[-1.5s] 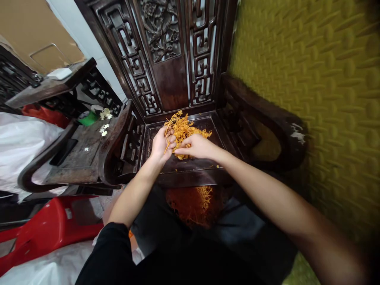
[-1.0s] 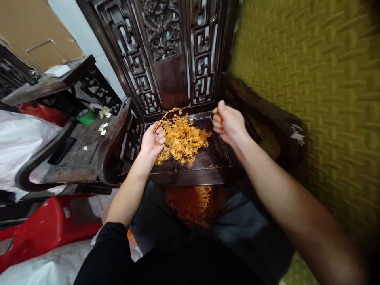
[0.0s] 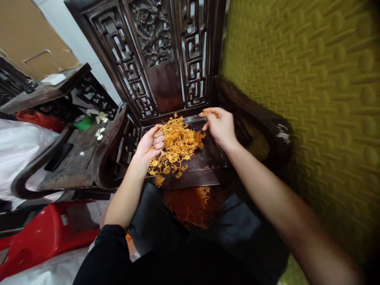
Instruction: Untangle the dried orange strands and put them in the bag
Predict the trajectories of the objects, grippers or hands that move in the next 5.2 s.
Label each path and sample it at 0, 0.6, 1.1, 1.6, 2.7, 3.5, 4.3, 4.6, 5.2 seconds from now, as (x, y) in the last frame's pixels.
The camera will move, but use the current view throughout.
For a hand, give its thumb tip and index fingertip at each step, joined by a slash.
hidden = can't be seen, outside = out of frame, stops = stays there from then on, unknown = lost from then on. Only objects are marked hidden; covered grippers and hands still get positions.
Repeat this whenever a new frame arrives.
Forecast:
branching orange sprig: (161, 152) (165, 146) (156, 151) (166, 150) (160, 156) (165, 157) (174, 155) (163, 155) (159, 161)
handful of small orange florets: hidden hidden hidden hidden (226, 116) hidden (198, 127) (198, 132) (226, 112)
left hand: (159, 126)/(158, 130) (165, 124)/(166, 129) (182, 141)/(184, 137) (184, 143)/(187, 139) (170, 139)/(169, 140) (164, 126)/(164, 129) (181, 144)/(168, 154) (170, 138)/(163, 149) (169, 144)/(159, 153)
right hand: (211, 110)/(207, 111) (188, 130)/(183, 126) (183, 133)/(180, 127) (188, 135)/(183, 127) (215, 105)/(213, 106) (176, 153)/(184, 157) (206, 106)/(198, 119) (194, 122)/(192, 115) (218, 98)/(215, 113)

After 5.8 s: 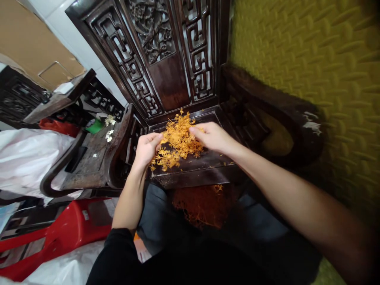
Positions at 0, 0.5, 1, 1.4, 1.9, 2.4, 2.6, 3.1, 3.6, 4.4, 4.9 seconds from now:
branching orange sprig: (165, 154) (174, 150) (171, 149) (172, 145) (175, 151) (166, 143) (168, 142) (176, 144) (170, 144) (167, 141) (170, 143)
handful of small orange florets: (199, 131) (201, 139) (203, 132) (205, 128) (207, 121) (202, 133) (194, 135) (201, 129) (219, 117) (208, 132) (191, 142)
left hand: (161, 134)/(159, 142) (174, 131)/(176, 140) (166, 129)/(168, 137) (171, 129)/(173, 130) (174, 131)/(170, 122) (162, 124)/(161, 122) (164, 123)/(163, 121) (189, 140)/(179, 126) (178, 142)/(174, 126) (175, 135)/(167, 119) (180, 135)/(172, 126)
right hand: (191, 126)/(201, 138) (188, 127)/(183, 132) (197, 128)/(195, 131) (191, 133)/(182, 129) (198, 119)/(198, 125) (190, 124)/(186, 119) (180, 135)/(179, 133) (188, 128)/(190, 132) (207, 109)/(208, 109) (194, 126)/(194, 126) (179, 142)/(188, 147)

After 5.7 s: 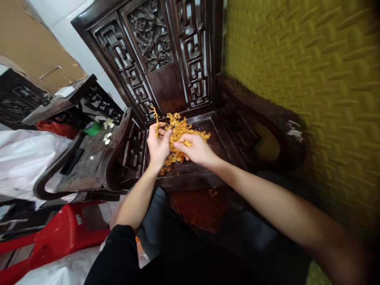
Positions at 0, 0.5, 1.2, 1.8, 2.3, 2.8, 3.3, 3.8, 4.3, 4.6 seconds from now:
branching orange sprig: (167, 143) (161, 146) (167, 157) (169, 155) (131, 177) (184, 205) hidden hidden hidden hidden
handful of small orange florets: (194, 142) (200, 134) (220, 118) (214, 123) (210, 128) (197, 140) (183, 162) (146, 164) (115, 166) (116, 171)
left hand: (173, 128)/(164, 124) (167, 134)/(166, 131) (178, 152)/(174, 151) (176, 147)/(173, 146) (104, 165)/(102, 162) (179, 217)/(179, 208) (197, 177)/(186, 156) (137, 157)/(134, 162) (118, 155)/(120, 166) (121, 162)/(123, 172)
right hand: (174, 143)/(176, 146) (187, 128)/(186, 126) (207, 105)/(209, 114) unknown

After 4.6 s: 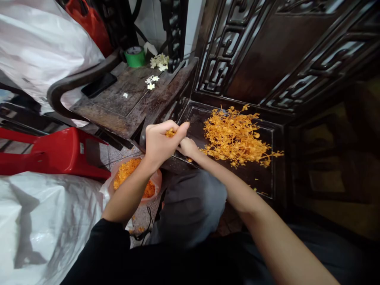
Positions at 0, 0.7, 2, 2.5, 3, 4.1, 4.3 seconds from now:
tangled pile of orange strands: (235, 138) (235, 138) (235, 138) (235, 138) (245, 124) (299, 127) (296, 127)
handful of small orange florets: (170, 132) (214, 144) (130, 177) hidden hidden hidden hidden
branching orange sprig: hidden hidden hidden hidden (224, 140) (280, 158) (277, 167)
left hand: (187, 124)/(177, 139) (224, 145)/(223, 150) (140, 170)/(139, 172) (207, 158)/(206, 152) (285, 142)/(270, 147) (274, 152)/(253, 160) (262, 165)/(253, 164)
right hand: (176, 146)/(177, 144) (230, 148)/(228, 140) (260, 192)/(244, 184) (244, 177)/(236, 166) (246, 128)/(242, 128) outside/(355, 117) (343, 132)/(315, 129)

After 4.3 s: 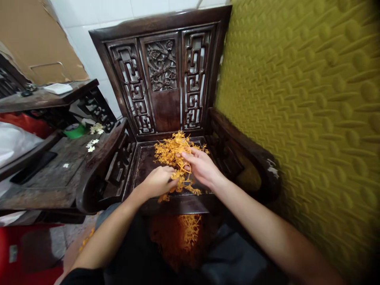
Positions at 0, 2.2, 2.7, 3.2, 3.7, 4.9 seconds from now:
branching orange sprig: (180, 177) (171, 173) (176, 174) (171, 173) (165, 173) (165, 172)
left hand: (177, 179)/(175, 180) (162, 159)/(160, 164) (164, 159)/(164, 165) (167, 158)/(166, 165) (153, 162)/(148, 169) (149, 154)/(146, 161)

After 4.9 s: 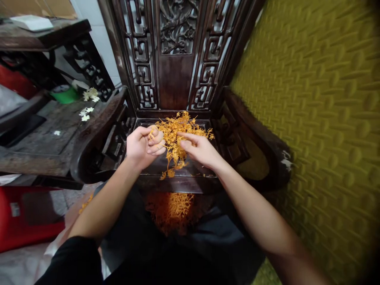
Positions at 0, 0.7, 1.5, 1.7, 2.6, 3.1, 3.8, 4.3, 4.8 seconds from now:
branching orange sprig: (170, 150) (174, 154) (164, 148) (170, 147) (161, 144) (161, 141) (166, 156) (166, 162) (164, 162)
handful of small orange florets: hidden hidden (231, 126) (203, 130) (251, 117) (213, 137) (200, 142) (208, 140) (222, 133)
left hand: (153, 129)/(149, 136) (179, 141)/(173, 144) (166, 133)/(162, 138) (169, 130)/(178, 136) (166, 135)/(167, 132) (166, 131)/(157, 137) (181, 148)/(168, 155) (173, 159)/(158, 158) (169, 158)/(154, 157)

